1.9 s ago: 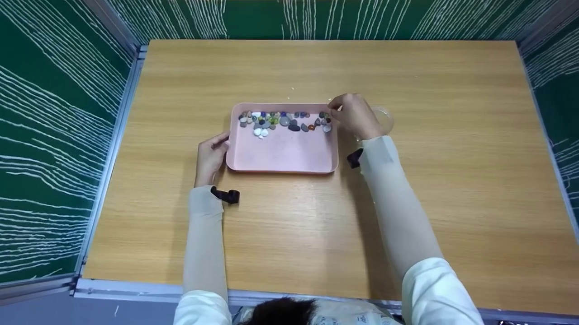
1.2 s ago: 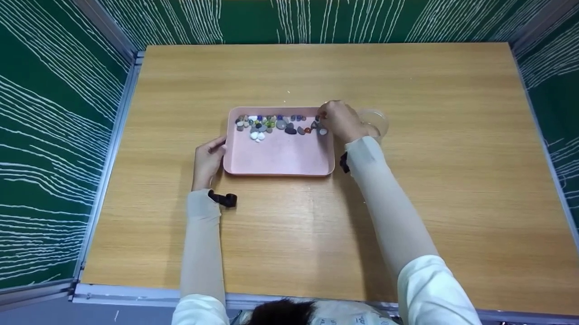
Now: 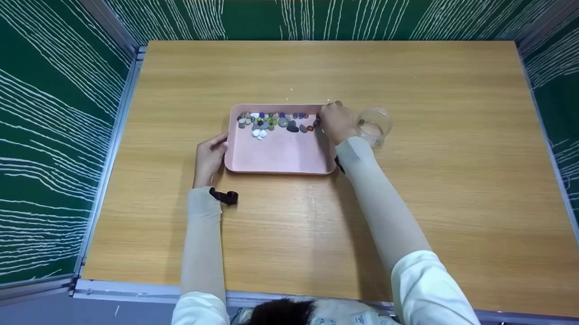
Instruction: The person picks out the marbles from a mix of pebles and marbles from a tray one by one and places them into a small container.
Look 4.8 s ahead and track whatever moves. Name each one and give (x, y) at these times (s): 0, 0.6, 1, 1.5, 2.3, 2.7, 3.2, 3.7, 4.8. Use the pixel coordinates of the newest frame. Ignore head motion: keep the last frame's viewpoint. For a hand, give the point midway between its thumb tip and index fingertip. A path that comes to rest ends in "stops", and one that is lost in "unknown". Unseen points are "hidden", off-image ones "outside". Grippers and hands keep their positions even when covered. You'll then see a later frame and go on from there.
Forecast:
amber glass marble: hidden hidden hidden hidden hidden hidden hidden (328, 115) (357, 114)
right hand: (336, 117) (335, 119) (335, 119) (335, 118) (333, 116) (331, 117) (333, 114) (341, 113) (369, 112)

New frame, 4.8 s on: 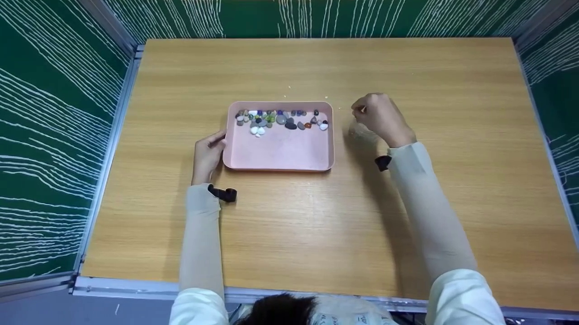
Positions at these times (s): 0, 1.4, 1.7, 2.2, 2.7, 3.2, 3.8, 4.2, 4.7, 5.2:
amber glass marble: (355, 110) (373, 119) (373, 120) (373, 120) (372, 120) hidden hidden hidden hidden hidden
right hand: (366, 109) (383, 119) (384, 120) (385, 121) (384, 119) (383, 120) (378, 117) (365, 112) (345, 108) (326, 107)

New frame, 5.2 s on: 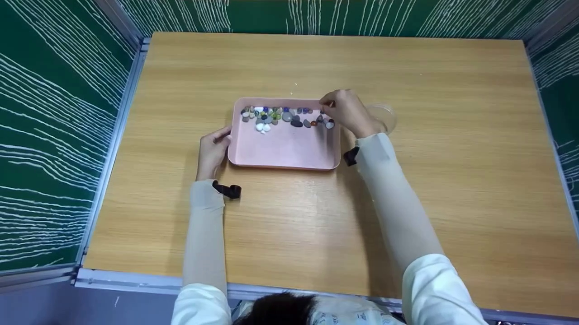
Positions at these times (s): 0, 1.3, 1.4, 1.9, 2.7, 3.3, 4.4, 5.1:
blue-purple glass marble: (306, 110) hidden hidden hidden hidden hidden (313, 110) (334, 105)
right hand: (334, 105) (317, 110) (317, 110) (320, 111) (319, 115) (321, 115) (326, 107) (345, 105)

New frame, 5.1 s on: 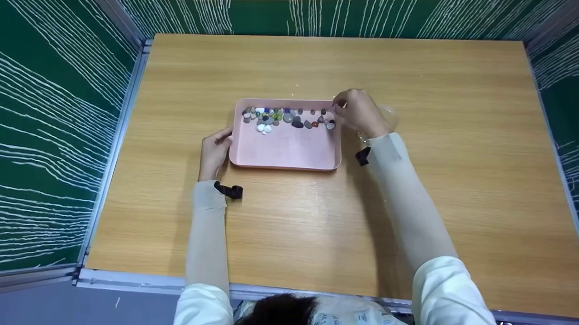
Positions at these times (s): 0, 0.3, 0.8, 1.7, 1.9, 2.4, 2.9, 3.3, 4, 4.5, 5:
blue-purple glass marble: (335, 106) (341, 105) (356, 107) (377, 115) (380, 117) (379, 119) (381, 118) (382, 118) (372, 128) hidden hidden
right hand: (346, 106) (351, 105) (366, 106) (388, 116) (391, 118) (391, 119) (393, 118) (393, 118) (392, 117) (389, 115) (382, 113)

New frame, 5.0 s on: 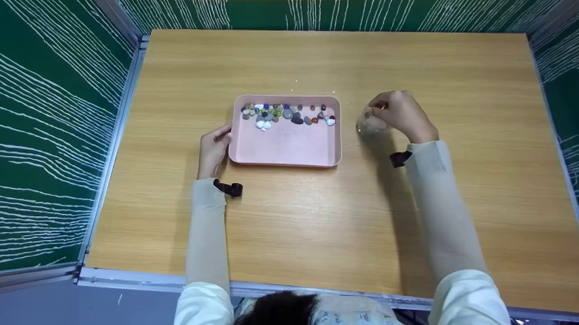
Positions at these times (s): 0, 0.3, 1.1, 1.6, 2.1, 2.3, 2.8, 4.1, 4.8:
right hand: (382, 110) (374, 106) (340, 99) (325, 99) (316, 104) (315, 107) (311, 108) (314, 113) (315, 114)

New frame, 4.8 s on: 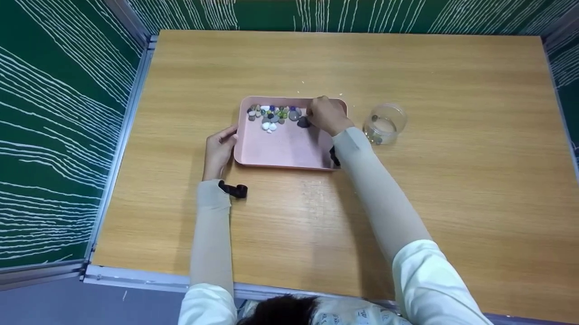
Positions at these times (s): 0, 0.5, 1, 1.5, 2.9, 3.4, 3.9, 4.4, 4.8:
dark gray glass marble: hidden hidden hidden (324, 109) (357, 110) (370, 112) (379, 114) (388, 116) (390, 117)
right hand: (321, 116) (323, 115) (328, 111) (337, 109) (367, 107) (380, 110) (390, 115) (399, 115) (400, 116)

